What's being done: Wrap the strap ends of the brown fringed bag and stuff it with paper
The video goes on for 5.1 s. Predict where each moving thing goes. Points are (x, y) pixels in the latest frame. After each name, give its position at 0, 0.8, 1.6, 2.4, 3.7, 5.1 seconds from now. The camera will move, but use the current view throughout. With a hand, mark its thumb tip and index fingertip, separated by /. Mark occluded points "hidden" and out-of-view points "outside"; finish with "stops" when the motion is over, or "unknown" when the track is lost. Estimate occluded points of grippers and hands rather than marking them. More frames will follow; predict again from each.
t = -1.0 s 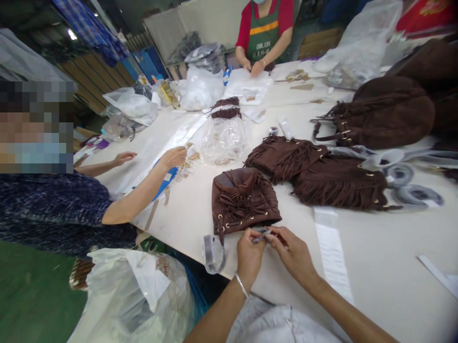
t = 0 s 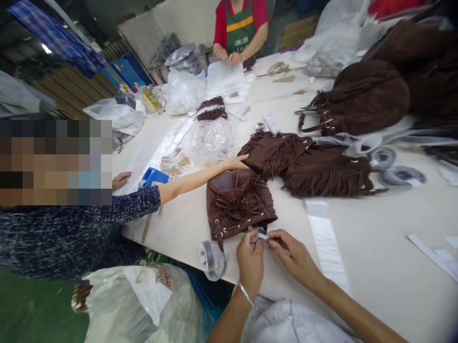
left hand: (261, 241)/(259, 232) (261, 243)/(263, 235) (257, 243)/(262, 233) (261, 231)/(255, 236) (253, 235)/(253, 240) (262, 242)/(261, 242)
right hand: (272, 245)/(268, 240) (274, 232)/(273, 236) (262, 226)/(258, 229) unknown

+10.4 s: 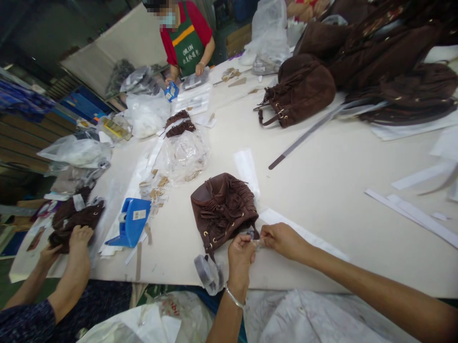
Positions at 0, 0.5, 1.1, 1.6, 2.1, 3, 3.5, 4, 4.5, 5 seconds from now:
brown fringed bag with coiled straps: (223, 209) (224, 209) (224, 208) (223, 208) (224, 210) (227, 215) (228, 214) (227, 214) (227, 218) (223, 221)
left hand: (257, 240)/(251, 240) (263, 242)/(252, 242) (253, 241)/(251, 244) (252, 241)/(251, 245) (252, 247)/(250, 249) (268, 265)/(257, 245) (261, 253)/(262, 247) (261, 261)/(264, 257) (232, 299)/(215, 283) (205, 296)/(208, 281)
right hand: (266, 240)/(264, 243) (265, 244)/(264, 246) (258, 244)/(259, 235) (257, 244)/(260, 236) (257, 249)/(258, 233) (269, 246)/(258, 242) (264, 245)/(261, 247) (263, 245)/(262, 248) (267, 246)/(260, 247) (209, 289)/(217, 277)

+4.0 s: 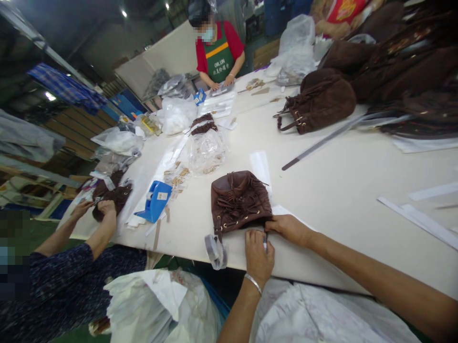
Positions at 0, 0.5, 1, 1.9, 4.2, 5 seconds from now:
brown fringed bag with coiled straps: (240, 201) (240, 202) (236, 204) (236, 204) (239, 209) (232, 214)
left hand: (266, 244)/(269, 240) (237, 266)/(225, 249) (214, 264)/(217, 252) (239, 283)/(246, 273) (235, 227)/(239, 212) (231, 250)/(236, 231)
right hand: (270, 230)/(268, 235) (273, 232)/(267, 233) (218, 258)/(225, 252) (248, 294)/(237, 260) unknown

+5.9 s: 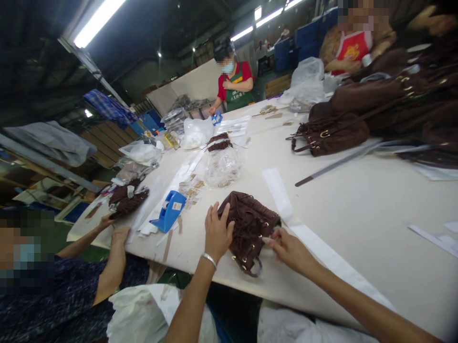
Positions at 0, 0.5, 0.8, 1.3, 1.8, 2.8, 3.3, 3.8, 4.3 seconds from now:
brown fringed bag with coiled straps: (248, 229) (236, 237) (240, 237) (254, 239) (273, 235) (269, 242) (264, 237) (265, 231) (269, 228)
long white paper strip: (305, 234) (305, 234) (303, 231) (316, 218) (314, 214) (302, 204) stops
left hand: (232, 223)/(230, 208) (245, 257)/(248, 266) (223, 232)/(223, 228) (238, 233)/(231, 221) (252, 230)/(247, 218) (256, 239)/(259, 237) (236, 215)/(237, 207) (244, 219)/(246, 216) (246, 222)/(250, 219)
right hand: (265, 237)/(269, 235) (245, 203)/(241, 196) (283, 219)/(279, 205) (293, 200)/(287, 191) (290, 196)/(287, 188) (263, 224)/(257, 214) (264, 214)/(255, 209) (287, 205)/(280, 206) (256, 216)/(256, 221)

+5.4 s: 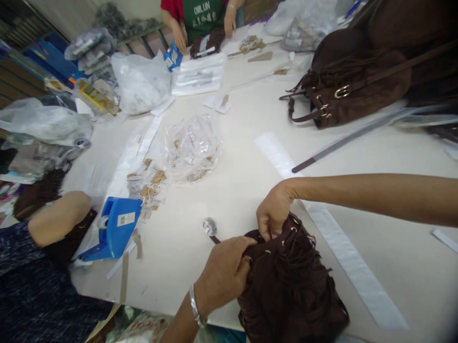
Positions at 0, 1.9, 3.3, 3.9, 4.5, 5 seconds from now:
brown fringed bag with coiled straps: (292, 284) (277, 273) (288, 290) (283, 282) (286, 292) (287, 284)
left hand: (246, 258)/(257, 246) (242, 252)/(233, 260) (247, 256)/(246, 258) (237, 266)/(249, 261) (230, 278)/(239, 270) (231, 281)/(238, 276)

